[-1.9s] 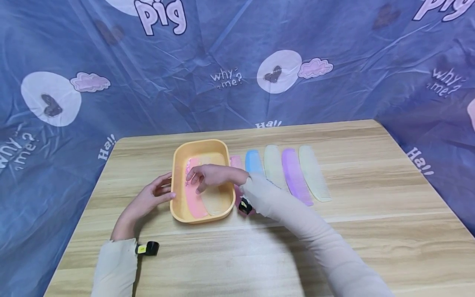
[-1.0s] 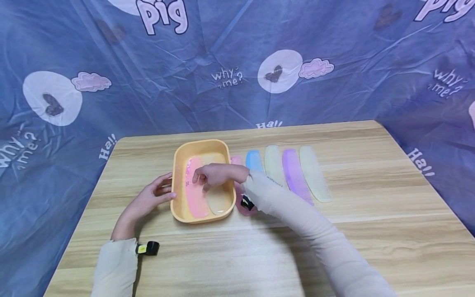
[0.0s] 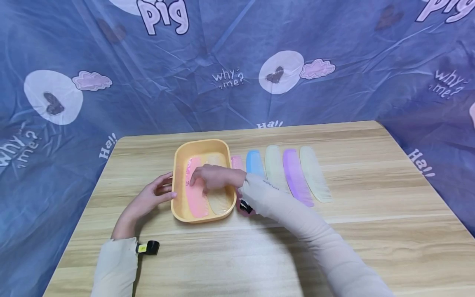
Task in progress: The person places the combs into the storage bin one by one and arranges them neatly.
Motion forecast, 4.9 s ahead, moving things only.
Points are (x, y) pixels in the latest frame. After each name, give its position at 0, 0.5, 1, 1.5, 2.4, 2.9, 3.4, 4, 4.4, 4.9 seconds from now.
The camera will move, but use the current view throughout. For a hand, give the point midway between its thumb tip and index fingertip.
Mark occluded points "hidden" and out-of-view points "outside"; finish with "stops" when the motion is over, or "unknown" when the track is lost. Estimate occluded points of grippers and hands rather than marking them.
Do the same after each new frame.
right hand: (200, 191) (199, 193) (199, 195) (206, 182) (265, 132) (301, 119) (325, 124) (322, 134) (318, 143) (319, 149)

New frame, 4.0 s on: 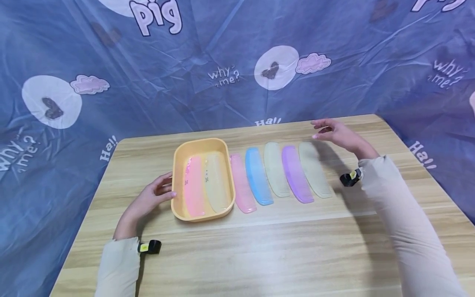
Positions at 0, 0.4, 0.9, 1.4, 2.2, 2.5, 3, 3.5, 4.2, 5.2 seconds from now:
right hand: (319, 130) (315, 138) (316, 144) (315, 147) (315, 150) (317, 153) (321, 153) (321, 151) (326, 144) (327, 134)

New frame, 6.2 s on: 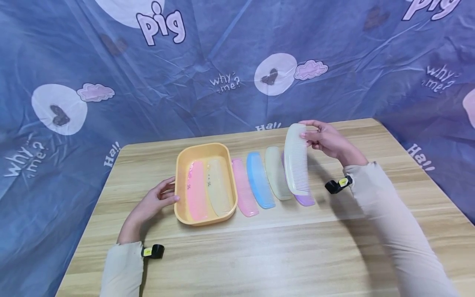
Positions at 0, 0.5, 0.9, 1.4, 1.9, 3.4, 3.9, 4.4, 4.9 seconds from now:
pale green comb: (296, 160) (279, 160) (264, 160) (241, 164) (229, 168) (221, 177) (221, 178) (220, 181) (218, 187)
right hand: (305, 130) (287, 129) (272, 128) (248, 131) (235, 137) (225, 148) (225, 150) stops

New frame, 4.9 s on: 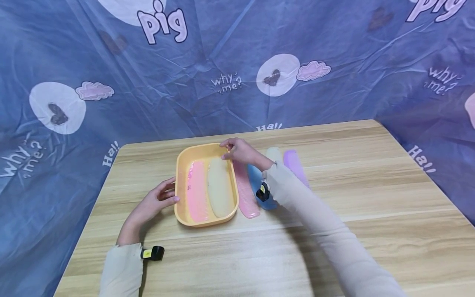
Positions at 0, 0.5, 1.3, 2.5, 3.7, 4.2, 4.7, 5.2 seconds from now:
purple comb: (295, 167) (295, 167) (295, 167) (295, 167) (295, 167) (295, 167) (295, 167) (302, 179)
right hand: (224, 152) (228, 149) (243, 139) (290, 133) (297, 146) (298, 148) (299, 152) (298, 154)

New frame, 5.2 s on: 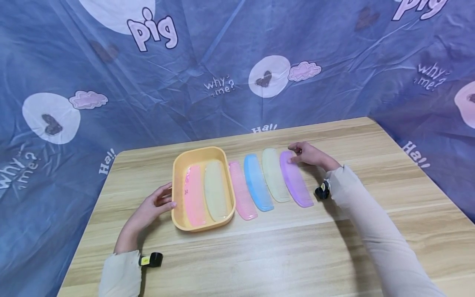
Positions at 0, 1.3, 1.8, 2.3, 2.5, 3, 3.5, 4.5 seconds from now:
purple comb: (295, 179) (293, 181) (295, 185) (294, 184) (295, 183) (297, 179) (298, 173) (294, 165)
right hand: (294, 154) (296, 157) (298, 158) (297, 157) (299, 156) (301, 153) (305, 146) (307, 136)

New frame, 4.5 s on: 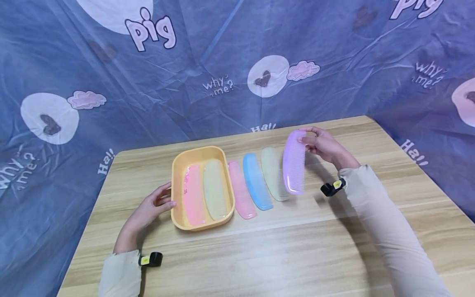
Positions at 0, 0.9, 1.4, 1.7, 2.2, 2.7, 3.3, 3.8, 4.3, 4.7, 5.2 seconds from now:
purple comb: (294, 163) (275, 162) (261, 163) (251, 165) (239, 166) (226, 169) (214, 174) (204, 180) (196, 187) (191, 189) (190, 190)
right hand: (306, 135) (286, 131) (270, 132) (260, 133) (247, 133) (233, 135) (219, 140) (208, 148) (201, 153) (194, 159) (195, 163)

